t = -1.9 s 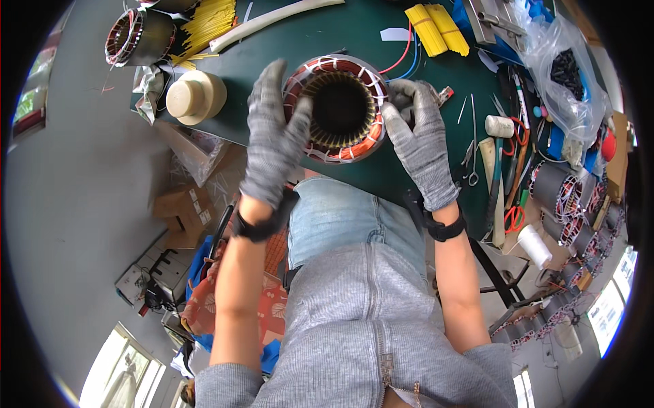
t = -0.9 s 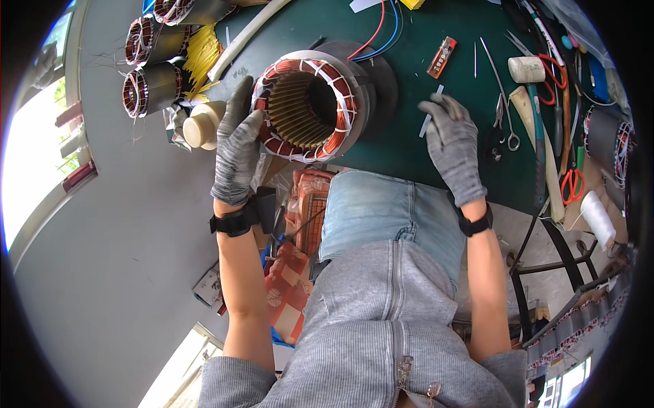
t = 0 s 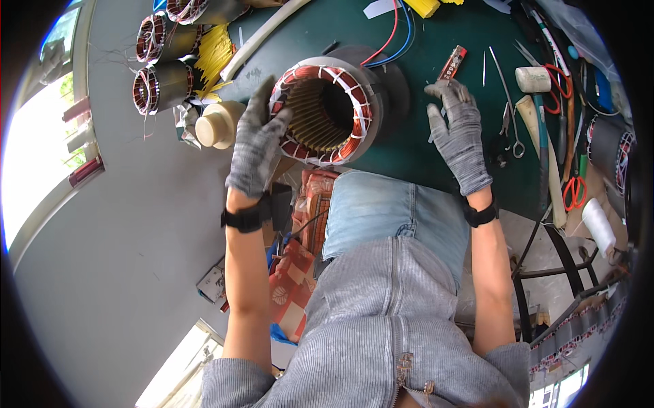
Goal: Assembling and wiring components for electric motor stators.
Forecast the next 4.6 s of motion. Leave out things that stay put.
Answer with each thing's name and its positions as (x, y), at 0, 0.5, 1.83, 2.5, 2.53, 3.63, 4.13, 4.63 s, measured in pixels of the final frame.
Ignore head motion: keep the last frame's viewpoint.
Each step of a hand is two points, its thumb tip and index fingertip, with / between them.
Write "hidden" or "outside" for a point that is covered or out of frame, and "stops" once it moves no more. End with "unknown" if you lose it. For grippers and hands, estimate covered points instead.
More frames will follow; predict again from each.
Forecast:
wound motor stator with lead wires: (329, 110) (344, 113) (524, 246) (535, 284) (533, 288) (493, 366) (495, 374) (532, 376)
left hand: (285, 109)/(273, 80) (388, 135)/(350, 110) (520, 269)/(522, 222) (543, 294)/(555, 266) (542, 296)/(553, 271) (501, 371)/(502, 365) (502, 380)/(503, 375) (533, 382)/(535, 377)
right hand: (433, 110)/(432, 93) (392, 107)/(398, 97) (532, 286)/(544, 252) (534, 325)/(530, 305) (534, 328)/(530, 307) (487, 380)/(491, 373) (492, 382)/(496, 377) (527, 387)/(532, 379)

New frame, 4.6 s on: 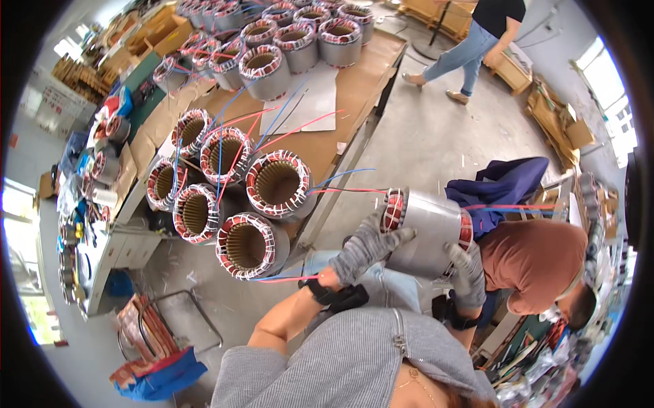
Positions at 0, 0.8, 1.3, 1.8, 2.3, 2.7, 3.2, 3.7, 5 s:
wound motor stator with lead wires: (425, 234) (408, 82) (401, 52) (392, 53) (385, 64) (379, 43) stops
left hand: (415, 231)/(407, 223) (395, 81)/(392, 86) (377, 56)/(378, 59) (362, 59)/(370, 59) (356, 92)/(349, 96) (358, 89)/(357, 91) (394, 119)/(385, 118) (352, 306)/(338, 313) (162, 345)/(158, 336)
right hand: (452, 247)/(442, 228) (422, 75)/(426, 84) (409, 42)/(414, 44) (399, 50)/(396, 48) (392, 64)/(378, 55) (389, 48)/(378, 42) (396, 81)/(391, 88) (358, 149)/(336, 133) (306, 301)/(306, 299)

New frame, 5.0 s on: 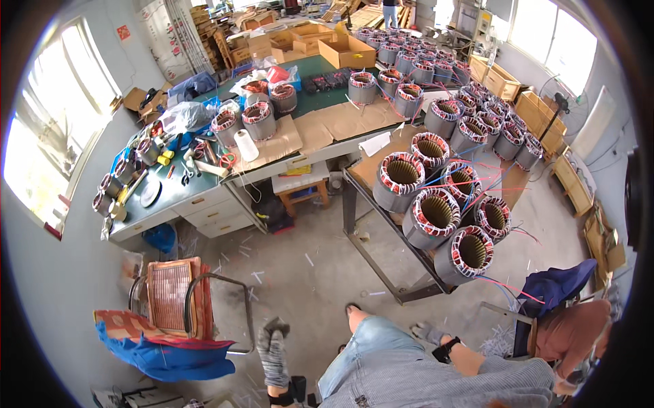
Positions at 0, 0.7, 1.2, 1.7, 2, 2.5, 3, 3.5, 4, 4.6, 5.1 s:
wound motor stator with lead wires: (362, 88) (362, 88) (362, 88) (362, 88) (362, 88) (363, 93) (361, 93) (339, 109) (318, 108) (273, 130) (199, 174)
left hand: (277, 333)/(275, 321) (173, 91)/(149, 74) (164, 61)/(144, 54) (182, 55)/(168, 50) (251, 92)/(259, 87) (307, 113)/(312, 115) (311, 108)/(316, 112) (318, 97)/(320, 97) (306, 124)/(312, 130) (272, 139)/(278, 150) (212, 197)/(211, 195)
right hand: (412, 335)/(412, 333) (319, 250)/(317, 244) (320, 201)/(317, 197) (335, 145)/(328, 135) (316, 102)/(314, 102) (362, 101)/(365, 110) (364, 108)/(370, 109) (356, 127)/(361, 114) (342, 124)/(338, 132) (302, 123)/(300, 132) (228, 158)/(228, 168)

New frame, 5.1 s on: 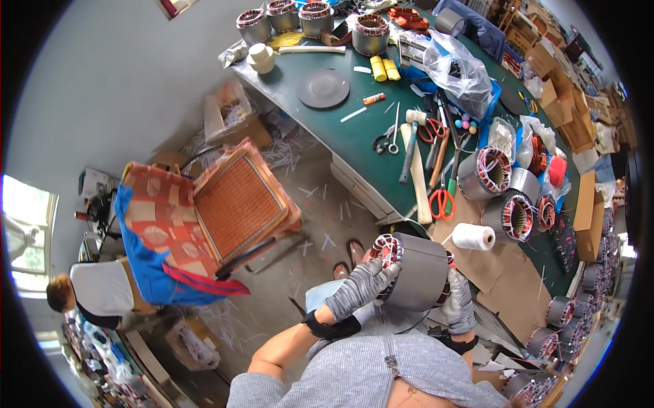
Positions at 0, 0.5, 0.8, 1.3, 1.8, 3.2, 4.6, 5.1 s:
wound motor stator with lead wires: (413, 272) (382, 73) (341, 23) (322, 31) (319, 51) (324, 55) (320, 50) (322, 43)
left hand: (388, 279)/(391, 268) (354, 159)/(356, 169) (336, 91)/(337, 111) (329, 82)/(332, 97) (333, 88)/(335, 83) (306, 64)/(307, 61) (325, 77)/(317, 82) (328, 78)/(324, 75)
right hand: (455, 265)/(439, 263) (420, 168)/(408, 166) (385, 113)/(380, 117) (332, 82)/(342, 87) (319, 59)/(327, 61) (362, 122)/(358, 126) (351, 83)/(354, 76) (345, 76)/(349, 68)

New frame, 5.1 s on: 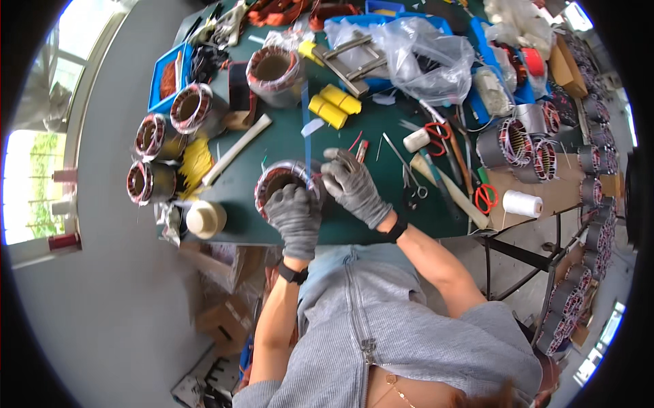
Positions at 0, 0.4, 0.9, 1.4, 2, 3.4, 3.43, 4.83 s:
length of white binding string: hidden hidden hidden hidden hidden (495, 235) (495, 235) (484, 270)
left hand: (314, 193)/(305, 193) (299, 201)/(291, 206) (303, 197)/(298, 201) (307, 198)/(302, 201) (310, 205)/(303, 204) (433, 247)/(436, 232) (451, 246)/(456, 231) (499, 278)/(497, 266)
right hand: (331, 177)/(329, 168) (399, 123)/(396, 117) (428, 55)/(432, 52) (414, 61)/(415, 60) (433, 65)/(431, 67) (511, 228)/(522, 233) (518, 225)/(530, 229) (485, 274)/(480, 245)

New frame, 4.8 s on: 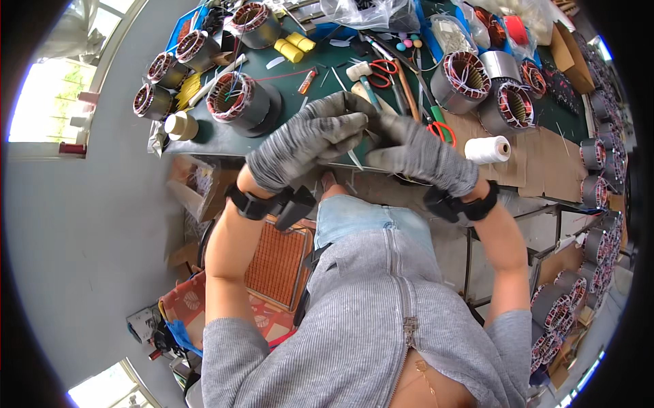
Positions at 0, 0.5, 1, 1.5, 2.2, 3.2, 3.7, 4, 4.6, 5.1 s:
large red-handled scissors: (438, 131) (438, 131) (438, 131) (438, 131) (438, 131) (446, 132) (386, 163) (401, 156) (428, 108) (428, 108)
length of white binding string: (366, 135) (403, 94) (212, 310) (240, 300) (399, 176) (360, 141) (357, 138) (375, 136) (360, 118) (373, 151)
left hand: (360, 116)/(372, 118) (298, 124)/(301, 119) (89, 205)/(85, 205) (146, 209)/(143, 199) (389, 177)/(395, 168) (337, 128)/(345, 128) (349, 121)/(353, 125) (368, 143)/(371, 147) (359, 126)/(359, 127) (314, 102)/(312, 92)
right hand: (378, 151)/(373, 120) (506, 74)/(515, 79) (576, 291)/(589, 280) (517, 229)/(526, 219) (403, 163)/(406, 148) (449, 139)/(446, 116) (396, 158)/(368, 169) (412, 146)/(395, 156) (364, 117)/(359, 116) (394, 135)/(394, 134)

